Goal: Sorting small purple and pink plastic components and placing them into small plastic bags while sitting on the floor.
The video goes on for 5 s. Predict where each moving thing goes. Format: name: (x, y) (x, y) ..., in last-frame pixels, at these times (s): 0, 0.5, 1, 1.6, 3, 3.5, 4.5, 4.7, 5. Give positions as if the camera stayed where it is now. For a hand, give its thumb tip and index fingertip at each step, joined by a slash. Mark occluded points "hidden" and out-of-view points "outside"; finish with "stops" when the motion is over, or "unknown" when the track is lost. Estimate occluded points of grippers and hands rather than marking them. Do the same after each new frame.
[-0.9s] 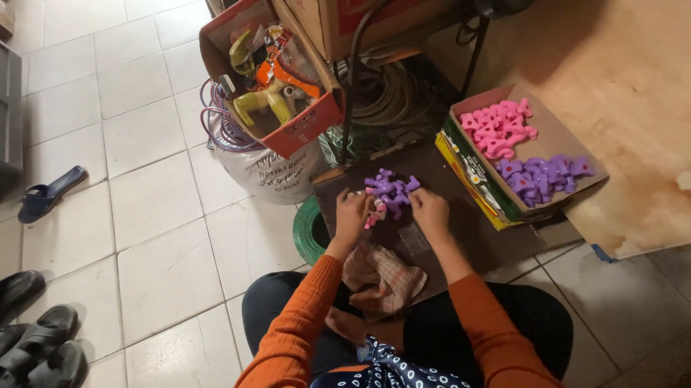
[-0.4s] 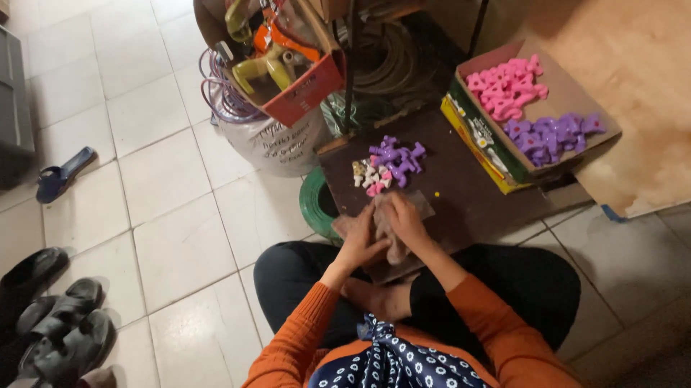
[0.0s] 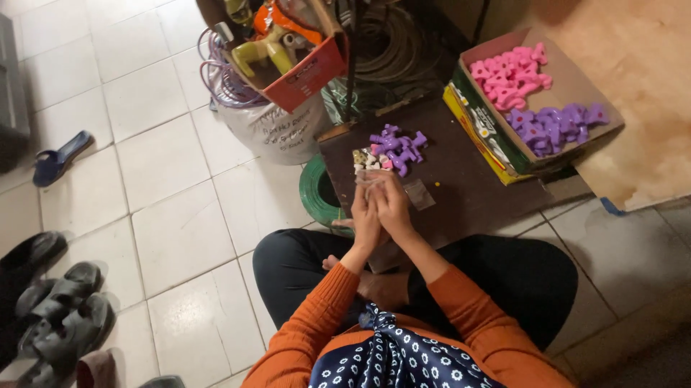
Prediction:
pinkish checked cloth: (375, 205) (383, 201) (381, 203) (382, 204) (386, 221) (399, 200) (418, 207) stops
left hand: (373, 193)/(373, 181) (354, 187)/(365, 183) (367, 189)/(373, 178) (367, 180)/(381, 178) (372, 184)/(380, 184) (339, 169)/(352, 173) (399, 179)/(399, 154) (422, 168)/(422, 163) (414, 163)/(409, 162)
right hand: (372, 183)/(365, 175) (403, 180)/(394, 163) (386, 193)/(384, 187) (371, 202)/(375, 180) (392, 201)/(392, 187) (438, 191)/(421, 174) (385, 188)/(385, 162) (411, 155)/(406, 136) (404, 191)/(404, 171)

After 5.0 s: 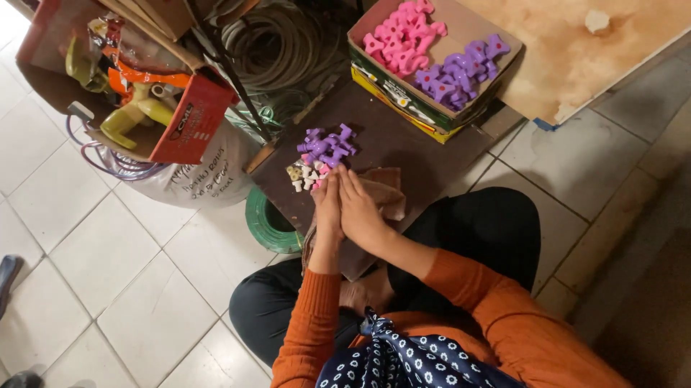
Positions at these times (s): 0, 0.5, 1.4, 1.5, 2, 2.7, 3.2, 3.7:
left hand: (334, 172)/(333, 169) (351, 139)/(354, 136) (356, 149)/(354, 131) (354, 150)/(351, 133) (346, 155)/(343, 138) (391, 89)/(372, 81) (382, 98)/(372, 90) (392, 102)/(382, 96)
right hand: (336, 202)/(329, 183) (465, 115)/(471, 108) (481, 109)/(500, 96) (480, 109)/(500, 95) (480, 110)/(498, 96) (468, 117)/(489, 98) (467, 120)/(489, 102) (476, 129)/(500, 110)

